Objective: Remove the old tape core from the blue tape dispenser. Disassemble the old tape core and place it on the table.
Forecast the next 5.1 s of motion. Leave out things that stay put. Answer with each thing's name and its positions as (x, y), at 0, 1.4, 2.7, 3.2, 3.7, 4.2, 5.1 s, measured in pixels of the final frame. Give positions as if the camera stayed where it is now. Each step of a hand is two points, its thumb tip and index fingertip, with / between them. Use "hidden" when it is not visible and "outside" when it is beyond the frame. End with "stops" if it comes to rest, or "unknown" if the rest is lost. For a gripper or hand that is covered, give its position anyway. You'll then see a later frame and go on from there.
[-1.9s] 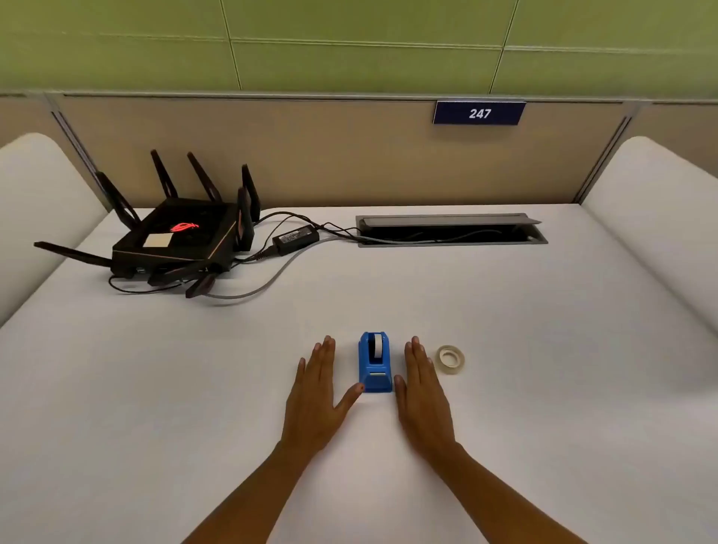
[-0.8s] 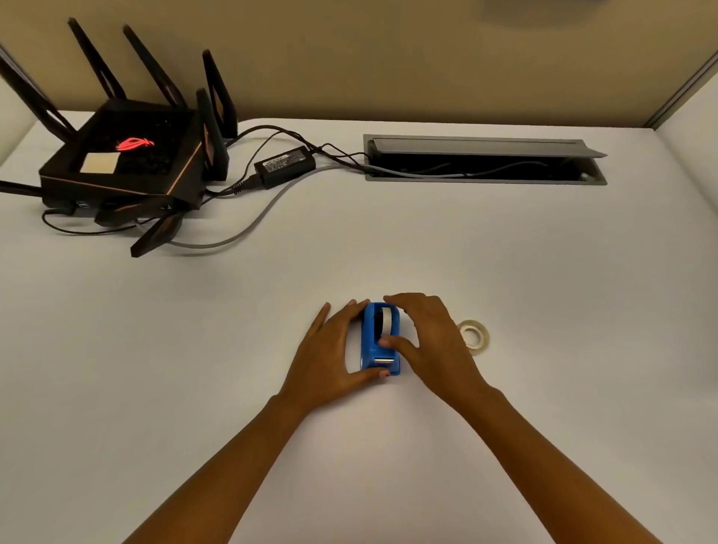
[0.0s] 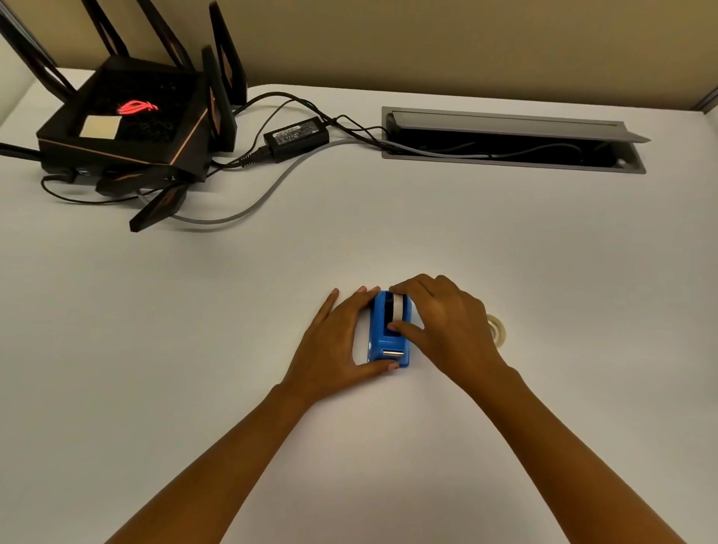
white empty tape ring: (397, 308) (398, 307) (427, 254) (424, 288) (402, 313) (403, 319) (510, 297)
black plastic tape hub: (392, 311) (391, 309) (416, 251) (412, 284) (391, 308) (392, 310) (382, 300)
left hand: (399, 358)/(379, 288) (398, 358)/(375, 288) (399, 360)/(379, 289) (375, 308)/(374, 277) (392, 314)/(391, 289) (392, 314)/(394, 287) (381, 309)/(380, 280)
right hand: (392, 325)/(399, 292) (390, 320)/(393, 286) (411, 268)/(427, 230) (410, 305)/(418, 263) (396, 332)/(406, 281) (398, 337)/(408, 291) (497, 308)/(523, 273)

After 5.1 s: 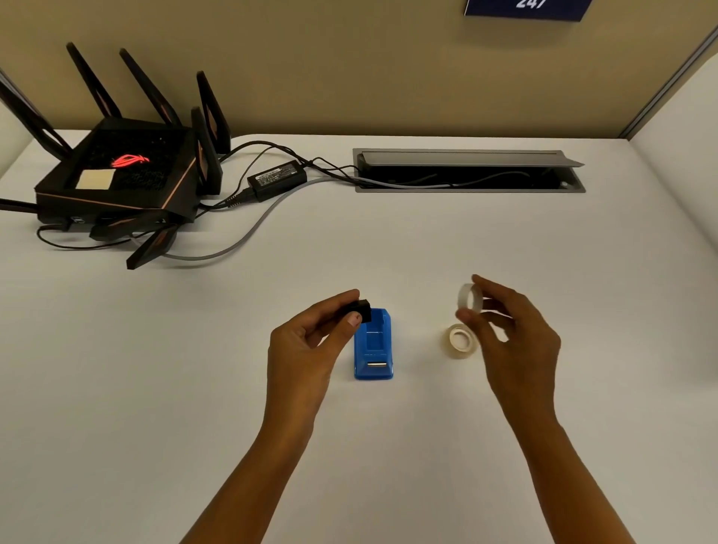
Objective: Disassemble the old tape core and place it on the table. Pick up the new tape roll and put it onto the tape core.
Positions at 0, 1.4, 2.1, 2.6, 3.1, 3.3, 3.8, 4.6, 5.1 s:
white empty tape ring: (469, 299) (527, 350) stops
black plastic tape hub: (359, 311) (374, 329) (394, 340) (397, 340) (393, 338) (389, 337) (383, 335) (379, 343) (387, 337)
full clear tape roll: (460, 341) (458, 339) (420, 343) (411, 342) (406, 341) (402, 340) (393, 338) (389, 346) (395, 341)
left hand: (358, 318)/(356, 293) (371, 335)/(374, 311) (387, 345)/(388, 318) (388, 350)/(386, 321) (391, 347)/(386, 315) (392, 347)/(385, 313) (382, 343)/(379, 319) (378, 354)/(374, 332) (388, 342)/(379, 323)
right hand: (461, 311)/(479, 279) (443, 354)/(460, 319) (412, 370)/(424, 323) (404, 370)/(412, 318) (402, 368)/(407, 315) (399, 367)/(403, 313) (391, 367)/(397, 311) (386, 378)/(390, 323) (391, 371)/(394, 314)

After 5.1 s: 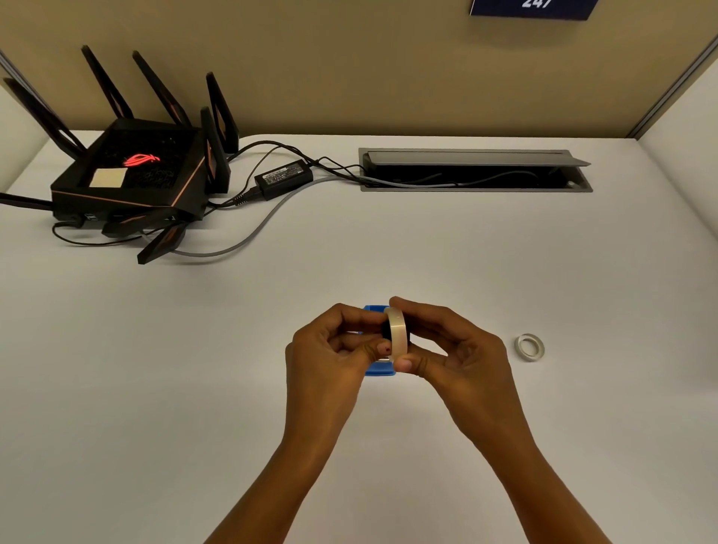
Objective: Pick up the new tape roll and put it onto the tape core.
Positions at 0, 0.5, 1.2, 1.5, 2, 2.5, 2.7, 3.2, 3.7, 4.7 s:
black plastic tape hub: (389, 331) (387, 331) (390, 329) (396, 321) (388, 321) (384, 320) (386, 318) (387, 314) (388, 313) (391, 318)
full clear tape roll: (397, 334) (386, 334) (391, 330) (401, 322) (397, 324) (401, 318) (405, 315) (398, 317) stops
left hand: (390, 336)/(381, 317) (376, 342)/(377, 317) (385, 330)/(383, 313) (393, 323)/(392, 308) (390, 324)/(397, 317) (385, 318)/(390, 313) (388, 314)/(390, 307) (384, 313)/(389, 304) (388, 314)/(387, 303) (384, 369)/(345, 297)
right hand: (393, 364)/(397, 308) (381, 360)/(387, 308) (388, 344)/(392, 306) (397, 340)/(401, 300) (391, 342)/(396, 304) (394, 338)/(400, 299) (399, 334)/(404, 295) (391, 338)/(400, 295) (391, 340)/(399, 296) (388, 331)/(394, 296)

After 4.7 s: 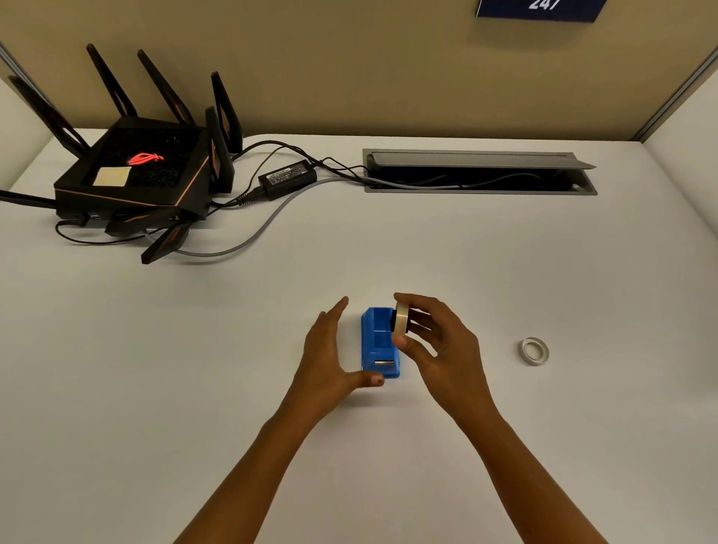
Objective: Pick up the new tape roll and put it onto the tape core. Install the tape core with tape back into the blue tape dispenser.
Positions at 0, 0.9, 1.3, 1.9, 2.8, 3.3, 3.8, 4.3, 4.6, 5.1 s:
full clear tape roll: (401, 320) (383, 323) (382, 322) (382, 327) (383, 325) (383, 320) stops
left hand: (388, 372)/(349, 299) (395, 367)/(369, 309) stops
right hand: (393, 334)/(400, 299) (381, 330)/(386, 305) (381, 328)/(384, 305) (382, 334)/(384, 310) (383, 333)/(389, 312) (383, 335)/(389, 313) (382, 325)/(385, 303) (384, 323)/(382, 307) (384, 325)/(381, 307) (381, 327)/(371, 307)

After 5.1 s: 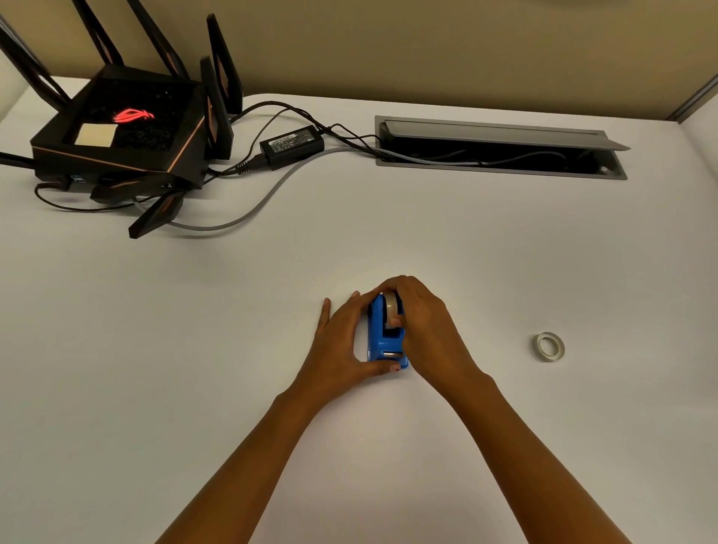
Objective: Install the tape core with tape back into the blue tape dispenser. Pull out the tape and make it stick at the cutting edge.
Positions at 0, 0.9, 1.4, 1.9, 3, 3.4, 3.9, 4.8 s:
left hand: (405, 361)/(378, 298) (410, 360)/(377, 293) (405, 360)/(377, 293) (403, 359)/(376, 293) (397, 314)/(388, 282) (399, 320)/(383, 285) stops
right hand: (391, 318)/(381, 295) (385, 323)/(385, 285) (382, 323)/(385, 277) (385, 329)/(381, 270) (396, 294)/(393, 291) (396, 290)/(391, 295) (407, 284)/(397, 290) (396, 303)/(394, 302)

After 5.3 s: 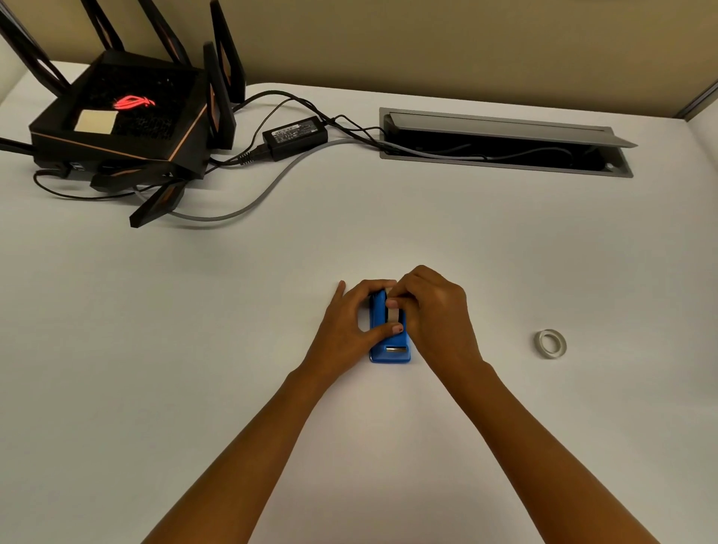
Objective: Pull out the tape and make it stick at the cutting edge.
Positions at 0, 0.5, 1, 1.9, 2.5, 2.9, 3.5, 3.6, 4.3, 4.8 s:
left hand: (400, 318)/(384, 283) (402, 320)/(387, 284) (404, 322)/(394, 285) (405, 322)/(392, 287) (405, 322)/(391, 288) (406, 321)/(392, 283) (403, 315)/(392, 287) (403, 318)/(389, 287) (372, 305)/(390, 286) (388, 315)/(395, 293)
right hand: (400, 296)/(397, 298) (396, 290)/(394, 291) (401, 301)/(400, 301) (407, 290)/(401, 282) (400, 287)/(395, 293) (406, 272)/(395, 279) (408, 281)/(400, 288) (409, 277)/(402, 286) (405, 342)/(404, 339) (411, 343)/(405, 345)

